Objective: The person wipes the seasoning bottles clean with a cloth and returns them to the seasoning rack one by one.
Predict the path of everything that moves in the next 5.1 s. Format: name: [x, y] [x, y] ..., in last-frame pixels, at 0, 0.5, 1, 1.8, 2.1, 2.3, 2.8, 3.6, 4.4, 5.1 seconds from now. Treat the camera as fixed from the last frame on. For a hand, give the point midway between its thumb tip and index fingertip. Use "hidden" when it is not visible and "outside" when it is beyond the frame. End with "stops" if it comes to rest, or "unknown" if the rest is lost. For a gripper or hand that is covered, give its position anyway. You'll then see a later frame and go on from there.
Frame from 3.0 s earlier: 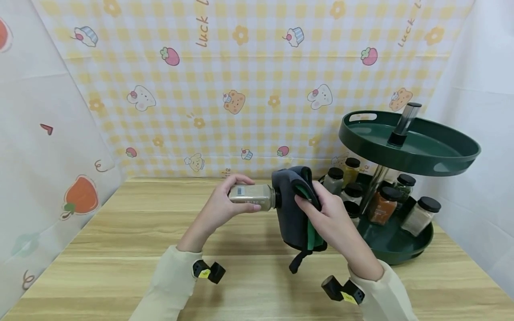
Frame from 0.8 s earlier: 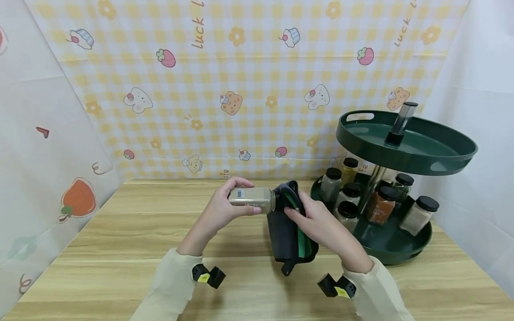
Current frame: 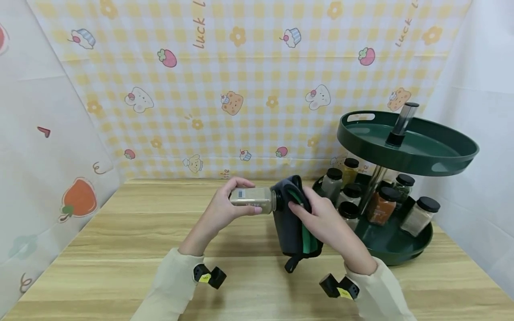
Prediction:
beige seasoning bottle with black cap: [255, 200] [253, 200] [256, 201] [254, 201] [255, 200] [255, 200] [255, 197] [266, 209] [256, 222] [252, 221]
gray and green cloth: [296, 218] [295, 213] [296, 219] [296, 215] [292, 223] [294, 221] [295, 218] [294, 208] [281, 223] [273, 235]
left hand: [254, 198] [253, 198] [255, 199] [254, 199] [254, 198] [254, 198] [253, 195] [269, 209] [258, 217] [253, 216]
right hand: [288, 200] [292, 194] [288, 202] [291, 196] [285, 202] [288, 201] [290, 196] [292, 193] [273, 206] [266, 225]

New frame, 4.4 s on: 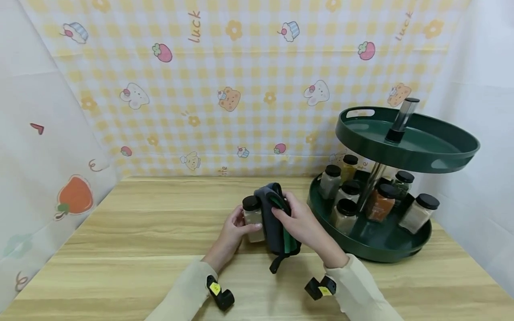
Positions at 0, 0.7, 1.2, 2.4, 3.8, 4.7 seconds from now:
gray and green cloth: [278, 221] [270, 232] [267, 215] [273, 229] stops
right hand: [270, 203] [263, 222] [262, 211] [264, 220] stops

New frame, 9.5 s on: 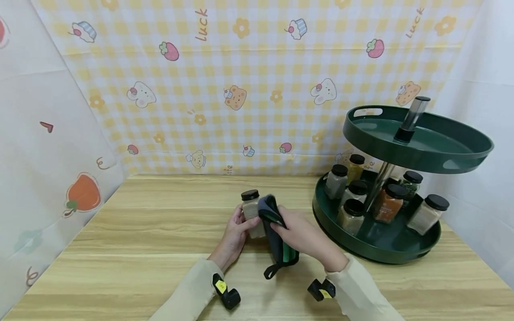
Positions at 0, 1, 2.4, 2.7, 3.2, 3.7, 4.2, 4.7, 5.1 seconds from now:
gray and green cloth: [278, 230] [278, 227] [276, 219] [279, 228] [279, 229] [276, 215] [280, 227] [276, 227] [279, 222]
right hand: [269, 220] [269, 215] [269, 211] [269, 216] [270, 219] [268, 203] [271, 217] [263, 217] [267, 211]

